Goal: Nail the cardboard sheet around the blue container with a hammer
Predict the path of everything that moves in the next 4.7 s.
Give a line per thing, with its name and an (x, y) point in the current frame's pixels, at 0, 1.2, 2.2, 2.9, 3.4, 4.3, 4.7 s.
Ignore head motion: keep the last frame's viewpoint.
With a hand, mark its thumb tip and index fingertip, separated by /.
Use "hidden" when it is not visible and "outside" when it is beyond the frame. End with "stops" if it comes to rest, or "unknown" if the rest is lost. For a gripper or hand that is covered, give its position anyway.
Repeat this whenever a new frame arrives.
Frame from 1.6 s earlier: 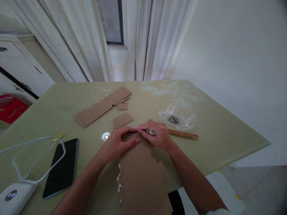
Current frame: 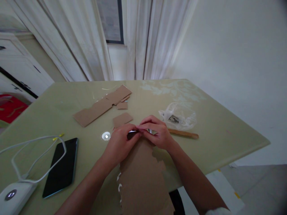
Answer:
hammer with wooden handle: (173, 132) (170, 122) (159, 125) (160, 124) (158, 127) (157, 126) (158, 124)
right hand: (141, 131)/(136, 130) (161, 121)/(160, 126) (148, 125)/(151, 131) (149, 122)/(151, 127) (147, 125)/(151, 130) stops

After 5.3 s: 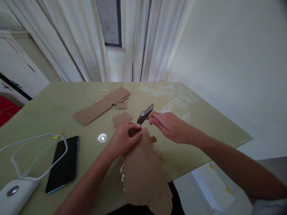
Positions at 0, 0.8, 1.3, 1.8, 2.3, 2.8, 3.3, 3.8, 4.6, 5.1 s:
hammer with wooden handle: (159, 121) (159, 122) (161, 123) (159, 127) (161, 124) (158, 127) (159, 127) (157, 126) (155, 128) (163, 122)
right hand: (149, 121)/(152, 125) (149, 121)/(151, 125) (151, 121)/(152, 126) (150, 125)/(151, 128) (151, 123)/(151, 127) (149, 127)/(149, 130) (149, 127)/(150, 131) (147, 125)/(149, 129) (145, 126)/(148, 130) (153, 118)/(152, 123)

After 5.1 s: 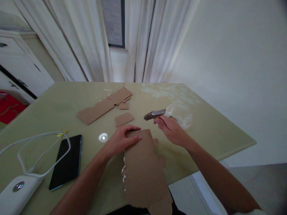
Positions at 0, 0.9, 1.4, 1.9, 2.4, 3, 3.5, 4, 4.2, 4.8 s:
hammer with wooden handle: (165, 123) (163, 132) stops
large cardboard sheet wrapped on blue container: (144, 170) (142, 167) (142, 167) (144, 168) (146, 165) (147, 167) (146, 164) stops
small metal nail: hidden hidden hidden hidden hidden (184, 100) (146, 118) (147, 120) (145, 126) (145, 128)
left hand: (142, 136)/(140, 130) (141, 136)/(140, 131) (141, 133)/(139, 132) (140, 131)/(138, 132) (140, 130)/(138, 132) (137, 130)/(139, 130) (141, 134)/(140, 129) stops
right hand: (155, 119)/(154, 125) (149, 124)/(151, 124) (153, 120)/(153, 121) unknown

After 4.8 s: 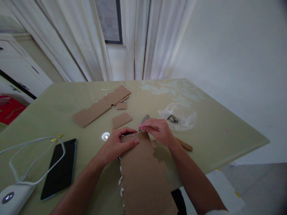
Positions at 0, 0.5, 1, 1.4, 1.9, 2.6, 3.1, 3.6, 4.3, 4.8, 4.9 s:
left hand: (139, 140)/(137, 133) (139, 140)/(137, 134) (139, 139)/(138, 133) (139, 140)/(138, 133) (139, 140)/(138, 133) (139, 140)/(137, 134) (139, 140)/(138, 133) (140, 141)/(141, 132) (143, 133)/(143, 135) stops
right hand: (142, 128)/(137, 128) (142, 128)/(138, 128) (142, 128)/(138, 128) (142, 128)/(138, 128) (142, 128)/(138, 128) (142, 128)/(138, 129) (142, 129)/(138, 130) (143, 131)/(140, 131) (154, 129)/(154, 125) (155, 129)/(155, 127) (156, 128)/(156, 127)

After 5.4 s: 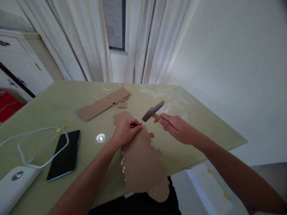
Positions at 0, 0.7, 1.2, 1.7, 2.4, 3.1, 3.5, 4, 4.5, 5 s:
hammer with wooden handle: (164, 121) (160, 119) (158, 121) (158, 121) (158, 122) (159, 123) (160, 123) (159, 125) stops
right hand: (159, 120)/(156, 124) (153, 121)/(156, 125) (153, 121)/(156, 126) (152, 121)/(157, 126) (152, 121)/(157, 127) (153, 121)/(157, 128) (153, 122)/(157, 128) (153, 124)/(157, 130) (152, 124)/(156, 130) (151, 125)/(154, 130)

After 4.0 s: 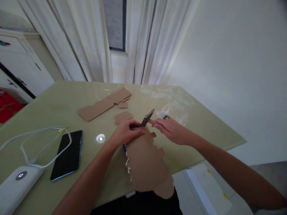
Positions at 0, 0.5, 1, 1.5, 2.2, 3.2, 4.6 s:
left hand: (144, 131)/(143, 127) (144, 131)/(143, 127) (144, 131)/(143, 128) (144, 132)/(143, 129) (145, 131)/(143, 128) (139, 123)/(141, 126) (139, 123)/(140, 125)
right hand: (154, 124)/(159, 130) (154, 125)/(157, 131) (152, 126)/(156, 131) (149, 126)/(154, 132) (154, 124)/(157, 130) (149, 119)/(149, 119) (142, 123)/(145, 126)

